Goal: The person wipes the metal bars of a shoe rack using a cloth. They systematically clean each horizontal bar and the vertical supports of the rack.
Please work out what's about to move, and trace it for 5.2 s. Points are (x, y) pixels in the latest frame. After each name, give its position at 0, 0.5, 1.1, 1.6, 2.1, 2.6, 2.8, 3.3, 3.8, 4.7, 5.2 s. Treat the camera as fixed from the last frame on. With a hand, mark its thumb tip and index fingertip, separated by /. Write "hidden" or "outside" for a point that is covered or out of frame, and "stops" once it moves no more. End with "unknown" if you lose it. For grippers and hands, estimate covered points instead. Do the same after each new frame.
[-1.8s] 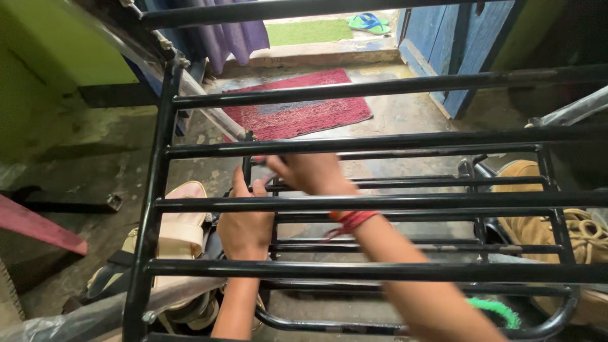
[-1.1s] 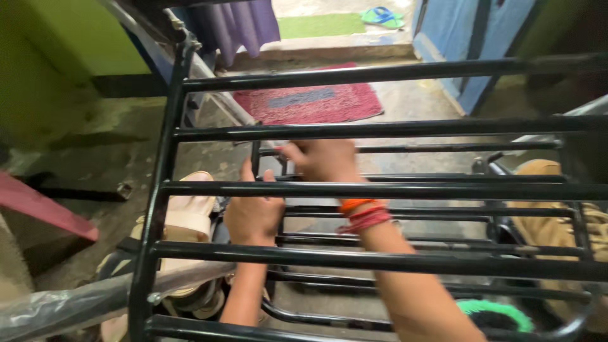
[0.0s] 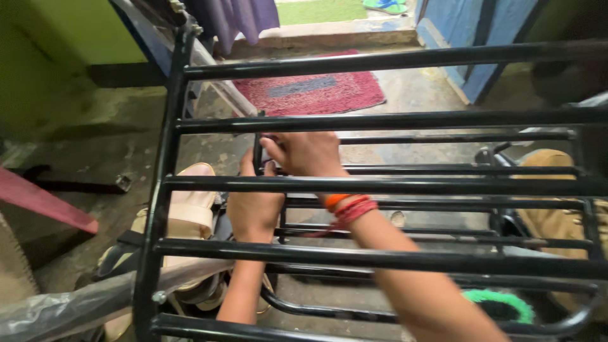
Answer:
dark red striped cloth: (273, 157) (335, 158) (412, 160) (290, 158) (305, 159) (322, 160) (452, 156) (462, 157) (471, 159) (426, 130) (532, 150)
right hand: (271, 137)/(280, 140) (423, 122)/(435, 123) (409, 130)/(416, 139) (298, 125)/(310, 138) (328, 132)/(340, 144) (317, 141)/(326, 143) (440, 135)/(445, 139) (286, 138)/(299, 143) (465, 131)/(468, 136) (393, 152)/(401, 143) (500, 168)/(516, 150)

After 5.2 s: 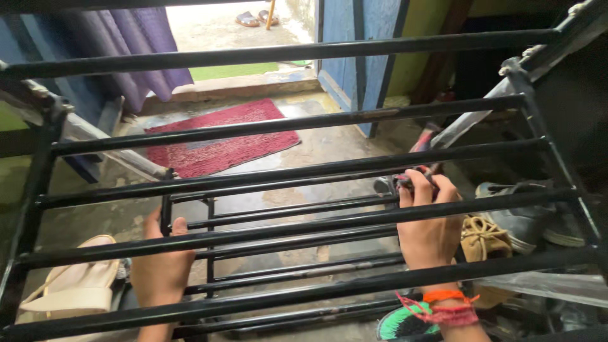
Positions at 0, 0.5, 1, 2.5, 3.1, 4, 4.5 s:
dark red striped cloth: (418, 171) (431, 145) (423, 147) (427, 188) (426, 181) (430, 194) (407, 163)
right hand: (399, 190)/(406, 172) (419, 154)/(445, 153) (418, 151)/(432, 158) (423, 190)/(432, 181) (421, 195)/(443, 176) (434, 211)/(461, 189) (403, 171)/(412, 155)

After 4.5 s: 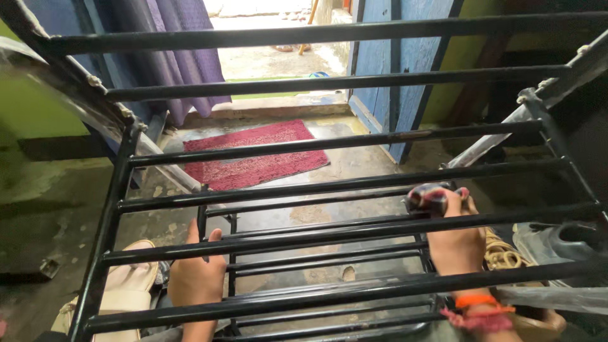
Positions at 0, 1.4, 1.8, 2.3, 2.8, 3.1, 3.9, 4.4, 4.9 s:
dark red striped cloth: (432, 198) (237, 240) (199, 256) (218, 216) (229, 264) (239, 261) (227, 247) (218, 201) (239, 236)
left hand: (218, 232)/(194, 220) (235, 268)/(241, 248) (216, 255)/(186, 262) (217, 203)/(198, 208) (233, 261)/(206, 241) (213, 184)/(201, 190) (209, 225)/(194, 233) (212, 194)/(205, 195) (213, 211)/(200, 222)
right hand: (428, 205)/(438, 190) (247, 285)/(257, 233) (245, 281)/(252, 236) (248, 278)/(263, 233) (248, 279)/(258, 238) (255, 275)/(256, 241) (258, 274)/(266, 247) (260, 264)/(267, 239) (260, 274)/(271, 250)

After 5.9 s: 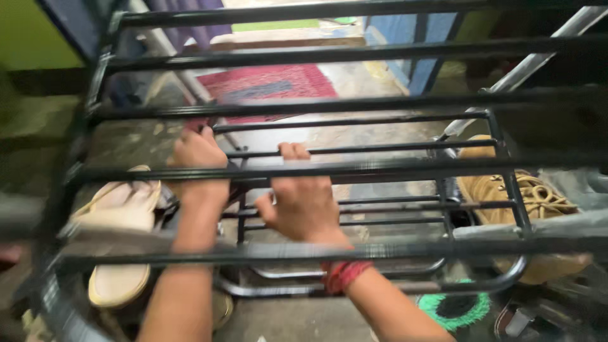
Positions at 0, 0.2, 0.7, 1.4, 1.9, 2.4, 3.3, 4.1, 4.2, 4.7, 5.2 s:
dark red striped cloth: (199, 128) (224, 157) (220, 170) (238, 162) (233, 175) (221, 164) (227, 210) (163, 183) (103, 144) (432, 220) outside
left hand: (205, 127)/(195, 145) (198, 104)/(191, 121) (208, 161)/(191, 170) (214, 141)/(198, 152) (205, 134)/(196, 151) (205, 129)/(196, 149) (189, 211)/(196, 213) (134, 152)/(118, 150) (70, 124)/(65, 123) (471, 184)/(466, 182) (471, 195)/(443, 155)
right hand: (261, 198)/(272, 171) (260, 202)/(266, 174) (262, 191)/(275, 173) (264, 168)/(275, 158) (267, 192)/(277, 173) (262, 189)/(274, 170) (256, 177)/(274, 162) (260, 160)/(272, 155) (257, 163)/(271, 156) (450, 220)/(395, 204) outside

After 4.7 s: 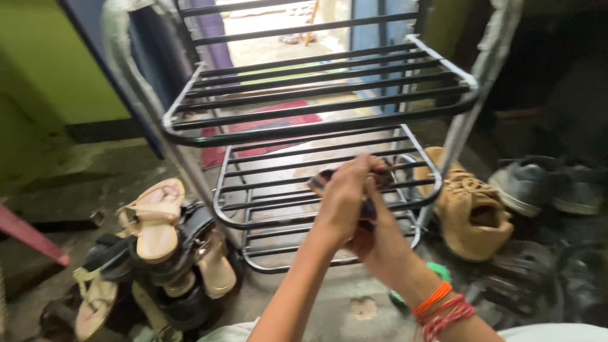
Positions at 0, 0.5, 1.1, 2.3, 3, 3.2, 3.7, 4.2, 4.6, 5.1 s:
dark red striped cloth: (356, 185) (496, 117) (451, 166) (504, 169) (436, 91) (433, 90) (435, 97) (421, 97) (444, 75) (442, 64)
left hand: (361, 155)/(374, 162) (405, 184)/(387, 160) (397, 190)/(382, 166) (408, 201)/(384, 175) (402, 180)/(379, 142) (400, 182)/(375, 150) (368, 150)/(350, 136) (372, 146)/(349, 135) (377, 146)/(353, 132) (380, 145)/(355, 131)
right hand: (367, 185)/(341, 183) (483, 134)/(501, 119) (433, 160)/(445, 163) (515, 154)/(510, 149) (439, 100)/(436, 90) (434, 83)/(438, 72) (427, 85)/(441, 68) (421, 91)/(434, 77) (442, 45)/(444, 54) (444, 55)/(449, 48)

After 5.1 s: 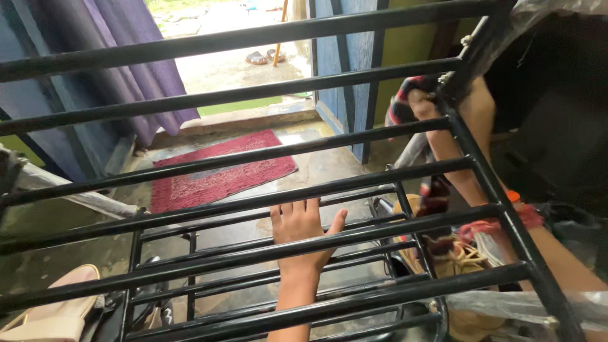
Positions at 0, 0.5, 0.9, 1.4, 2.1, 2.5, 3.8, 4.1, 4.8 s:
dark red striped cloth: (416, 119) (399, 156) (395, 243) (406, 282) (295, 283) (169, 276) (115, 248) (134, 257) (79, 297)
left hand: (343, 213)/(311, 193) (341, 210)/(313, 199) (345, 217)/(315, 195) (379, 282)/(373, 261) (232, 288)/(222, 281) (117, 257)/(128, 243) (104, 180)/(88, 181) (133, 198)/(120, 194) (61, 169)/(30, 159)
right hand: (418, 109)/(423, 99) (412, 150)/(404, 121) (416, 221)/(405, 206) (413, 248)/(393, 230) (265, 240)/(270, 204) (249, 228)/(269, 238) (181, 236)/(198, 214) (184, 238)/(219, 233) (191, 244)/(213, 226)

